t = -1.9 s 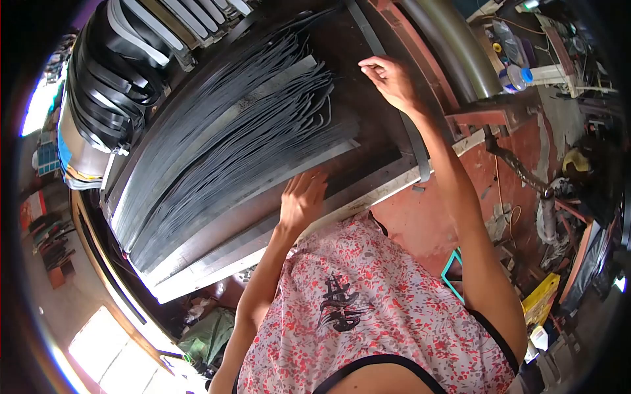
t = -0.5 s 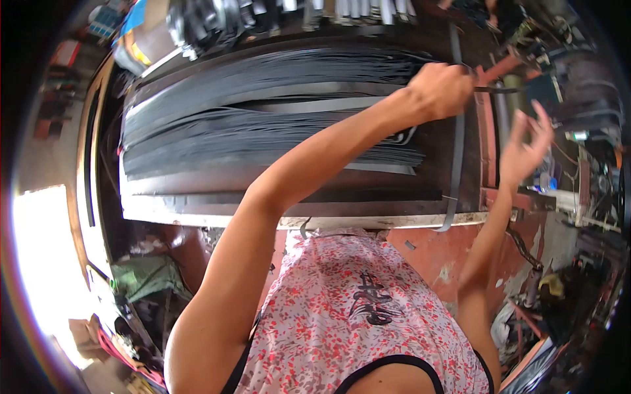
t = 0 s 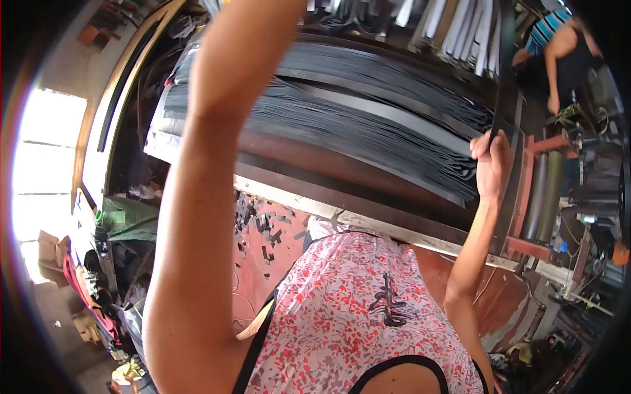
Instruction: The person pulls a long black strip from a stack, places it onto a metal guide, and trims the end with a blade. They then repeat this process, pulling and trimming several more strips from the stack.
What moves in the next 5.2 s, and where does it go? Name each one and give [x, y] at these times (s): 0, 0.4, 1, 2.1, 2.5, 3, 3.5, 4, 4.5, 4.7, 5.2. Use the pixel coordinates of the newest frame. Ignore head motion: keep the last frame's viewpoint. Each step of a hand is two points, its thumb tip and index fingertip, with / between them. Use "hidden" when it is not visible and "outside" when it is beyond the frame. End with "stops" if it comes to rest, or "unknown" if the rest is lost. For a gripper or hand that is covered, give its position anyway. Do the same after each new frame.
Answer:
long black strip: [358, 125] [321, 138] [272, 159] [328, 188] [363, 195] [404, 206] [411, 201] [398, 196] [380, 196] [378, 197] [336, 184]

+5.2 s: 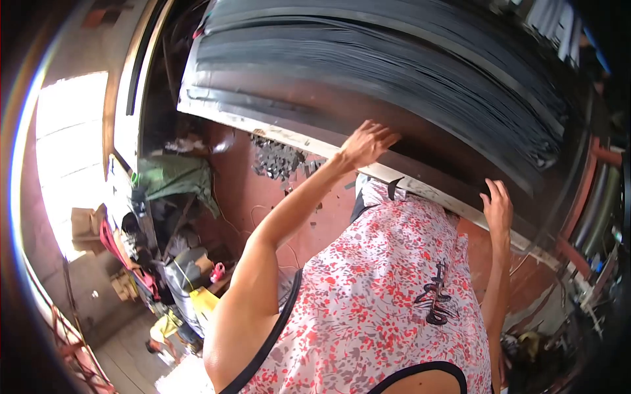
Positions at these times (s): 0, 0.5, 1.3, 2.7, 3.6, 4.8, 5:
long black strip: [396, 147] [360, 136] [363, 139] [383, 146] [363, 136] [399, 155] [391, 150]
left hand: [386, 147]/[398, 134] [290, 118]/[297, 105] [195, 94]/[199, 88] [270, 110]/[280, 96] [282, 113]/[293, 97] [231, 97]/[240, 85] [232, 97]/[241, 85]
right hand: [484, 195]/[488, 180] [508, 214]/[513, 200] [521, 231]/[527, 218] [465, 198]/[471, 181] [461, 189]/[465, 173] [466, 197]/[471, 182] [463, 196]/[469, 182]

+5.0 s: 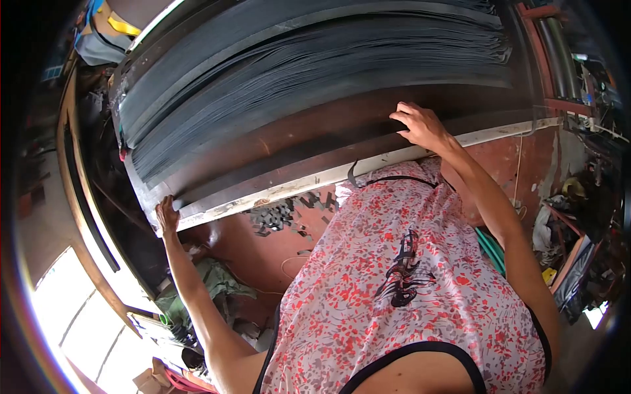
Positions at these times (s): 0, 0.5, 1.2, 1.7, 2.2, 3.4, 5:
long black strip: [311, 149] [308, 148] [337, 138] [346, 125] [344, 115] [325, 148] [325, 148]
long black strip: hidden hidden hidden hidden hidden outside [194, 5]
left hand: [173, 210]/[171, 197] [185, 207]/[179, 190] [266, 171]/[261, 154] [270, 161]/[267, 142] [249, 161]/[247, 142] [264, 163]/[256, 145] unknown
right hand: [400, 133]/[394, 117] [403, 134]/[395, 116] [423, 125]/[421, 112] [448, 116]/[446, 104] [470, 116]/[466, 101] outside unknown

